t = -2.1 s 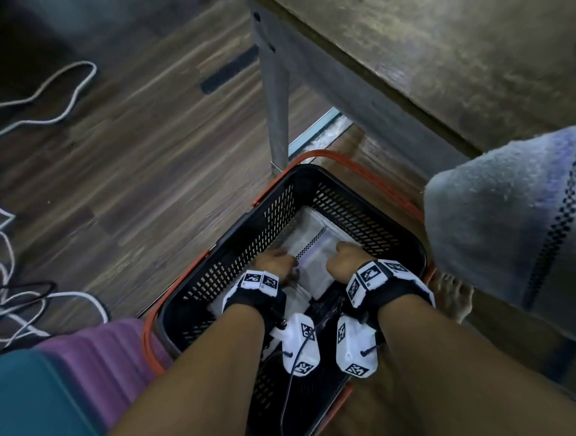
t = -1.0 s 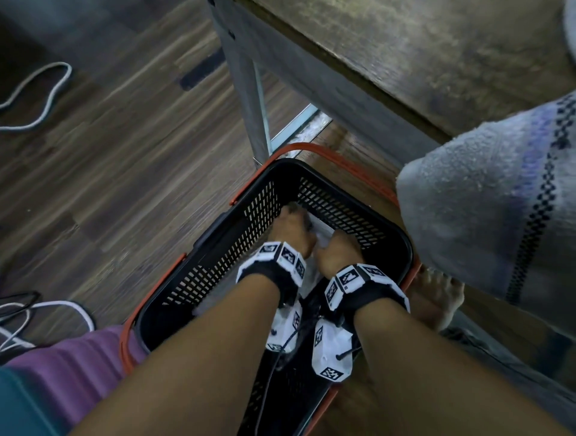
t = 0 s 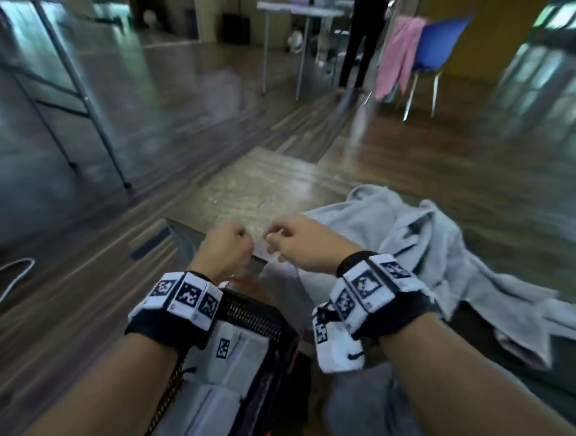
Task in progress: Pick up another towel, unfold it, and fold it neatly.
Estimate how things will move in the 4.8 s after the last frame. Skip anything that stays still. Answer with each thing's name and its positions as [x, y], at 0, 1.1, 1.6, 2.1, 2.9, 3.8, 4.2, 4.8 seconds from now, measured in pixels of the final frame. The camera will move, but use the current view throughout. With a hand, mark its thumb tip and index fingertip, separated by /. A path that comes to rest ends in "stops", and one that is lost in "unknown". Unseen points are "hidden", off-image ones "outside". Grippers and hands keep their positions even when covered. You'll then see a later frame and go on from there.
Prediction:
white towel with checkered stripe: [513, 310] [500, 280] [554, 277] outside outside [554, 305] outside outside
right hand: [268, 234]/[266, 244] [533, 304]/[537, 293] outside outside outside [562, 317]/outside outside outside

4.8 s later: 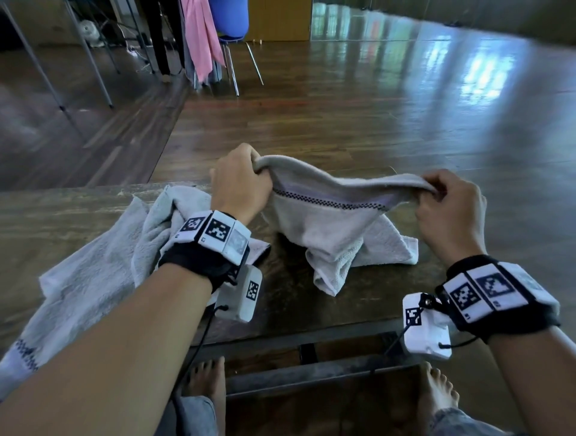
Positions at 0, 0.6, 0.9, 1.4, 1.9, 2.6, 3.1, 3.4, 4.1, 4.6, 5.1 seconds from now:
white towel with checkered stripe: [335, 218] [335, 221] [337, 211] [336, 254] [308, 123] [306, 144] [324, 190] [339, 210] [339, 261] [333, 271] [334, 261]
left hand: [259, 168]/[262, 170] [265, 174]/[274, 183] [264, 153]/[264, 160] [322, 261]/[316, 260] [242, 118]/[244, 114] [241, 147]/[239, 155] [248, 201]/[244, 202] [250, 217]/[245, 224] [253, 235]/[247, 245] [265, 262]/[255, 269] [269, 239]/[264, 243]
right hand: [423, 192]/[409, 181] [425, 186]/[421, 189] [435, 179]/[432, 187] [352, 249]/[351, 256] [362, 107]/[363, 103] [373, 134]/[376, 136] [419, 209]/[427, 214] [446, 216]/[454, 227] [418, 227]/[421, 237] [391, 263]/[399, 270] [398, 243]/[398, 250]

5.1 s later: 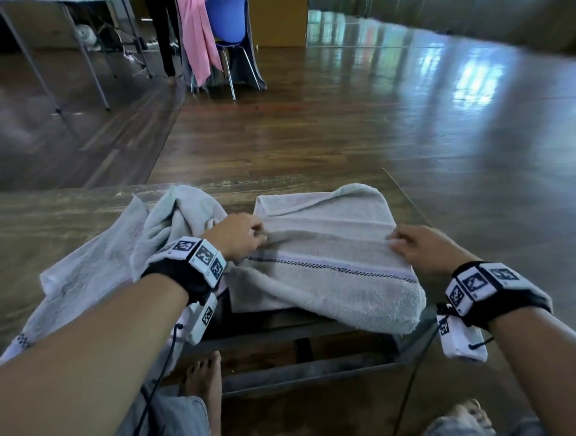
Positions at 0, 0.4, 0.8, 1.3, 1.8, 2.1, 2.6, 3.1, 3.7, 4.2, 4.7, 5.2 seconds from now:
white towel with checkered stripe: [328, 258] [330, 266] [322, 266] [318, 262] [317, 260] [319, 271] [317, 267] [321, 271] [319, 266] [336, 277] [340, 268] [348, 269]
left hand: [265, 237]/[260, 241] [272, 220]/[264, 232] [279, 239]/[262, 246] [261, 216]/[256, 229] [255, 230]/[245, 226] [265, 235]/[244, 232] [261, 220]/[243, 230] [260, 222]/[247, 233] [253, 226]/[250, 230] [350, 220]/[346, 225] [343, 200]/[335, 208] [370, 205]/[369, 207]
right hand: [389, 241]/[390, 248] [400, 229]/[409, 240] [359, 225]/[366, 232] [367, 213]/[374, 225] [367, 217]/[367, 224] [359, 247]/[365, 253] [360, 219]/[365, 223] [365, 228]/[369, 232] [377, 214]/[376, 209] [356, 235]/[353, 234] [356, 223]/[354, 222] [373, 211]/[377, 206]

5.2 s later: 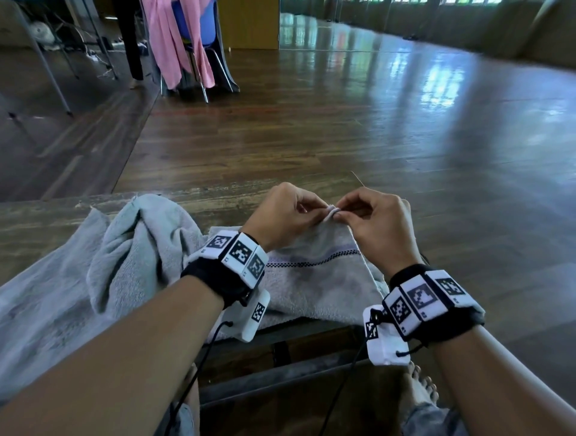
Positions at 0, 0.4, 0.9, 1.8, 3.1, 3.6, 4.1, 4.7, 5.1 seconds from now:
white towel with checkered stripe: [313, 272] [314, 274] [313, 271] [314, 261] [314, 189] [321, 268] [324, 256] [319, 192] [310, 231]
left hand: [331, 209]/[331, 211] [325, 215]/[329, 217] [332, 212]/[323, 204] [256, 214]/[247, 226] [218, 163]/[219, 169] [233, 269]/[231, 278] [257, 219]/[259, 224] [237, 171]/[240, 170] [243, 243]/[233, 244]
right hand: [336, 214]/[338, 210] [331, 222]/[335, 218] [332, 215]/[332, 206] [394, 201]/[395, 201] [411, 185]/[410, 182] [397, 252]/[400, 258] [389, 231]/[390, 237] [401, 183]/[398, 176] [383, 251]/[388, 243]

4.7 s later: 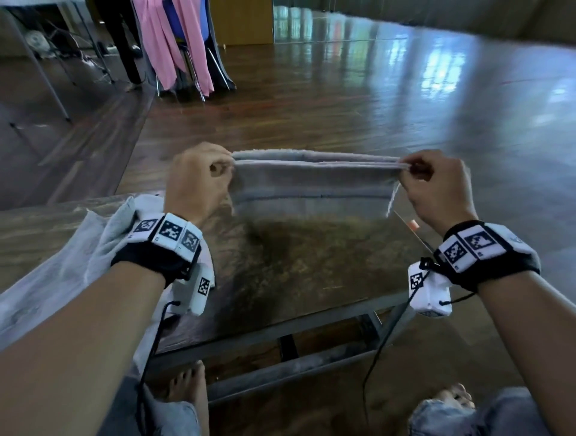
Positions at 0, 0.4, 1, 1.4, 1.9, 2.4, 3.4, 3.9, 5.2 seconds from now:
white towel with checkered stripe: [315, 183] [309, 223] [310, 223] [311, 224] [305, 253] [304, 255] [300, 247] [302, 242] [285, 273]
left hand: [231, 165]/[234, 164] [241, 239]/[232, 241] [231, 227]/[212, 232] [272, 242]/[270, 242] [314, 263]/[304, 230] [304, 273]/[283, 226] [262, 256]/[254, 243] [248, 261]/[280, 253] [254, 255]/[245, 261]
right hand: [399, 169]/[396, 162] [385, 241]/[389, 232] [392, 229]/[401, 242] [342, 247]/[342, 243] [303, 278]/[301, 241] [305, 282]/[319, 232] [312, 263]/[320, 243] [309, 316]/[289, 249] [309, 258]/[317, 271]

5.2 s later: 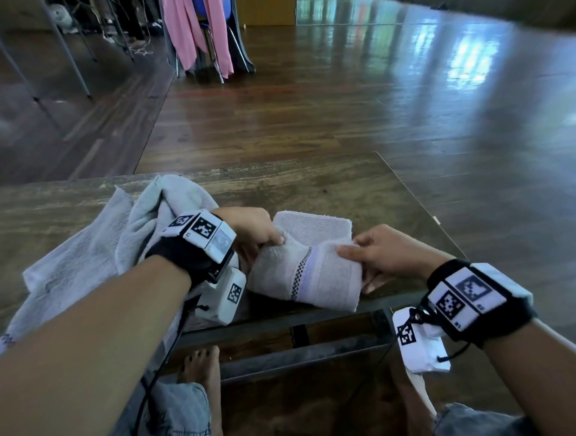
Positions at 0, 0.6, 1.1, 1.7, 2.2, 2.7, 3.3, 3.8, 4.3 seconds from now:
white towel with checkered stripe: [308, 263] [311, 252] [311, 243] [312, 240] [314, 237] [318, 246] [328, 251] [332, 259] [329, 262]
left hand: [277, 242]/[267, 248] [284, 212]/[273, 224] [295, 221]/[275, 197] [352, 264]/[338, 258] [367, 262]/[356, 262] [335, 267]/[328, 227] [333, 249]/[316, 221] [326, 250]/[306, 223] [305, 247]/[275, 231]
right hand: [334, 249]/[341, 262] [338, 220]/[358, 229] [347, 248]/[369, 265] [346, 262]/[352, 249] [369, 257]/[352, 248] [336, 242]/[326, 233] [338, 248]/[353, 223] [342, 259]/[354, 233] [343, 269]/[357, 240]

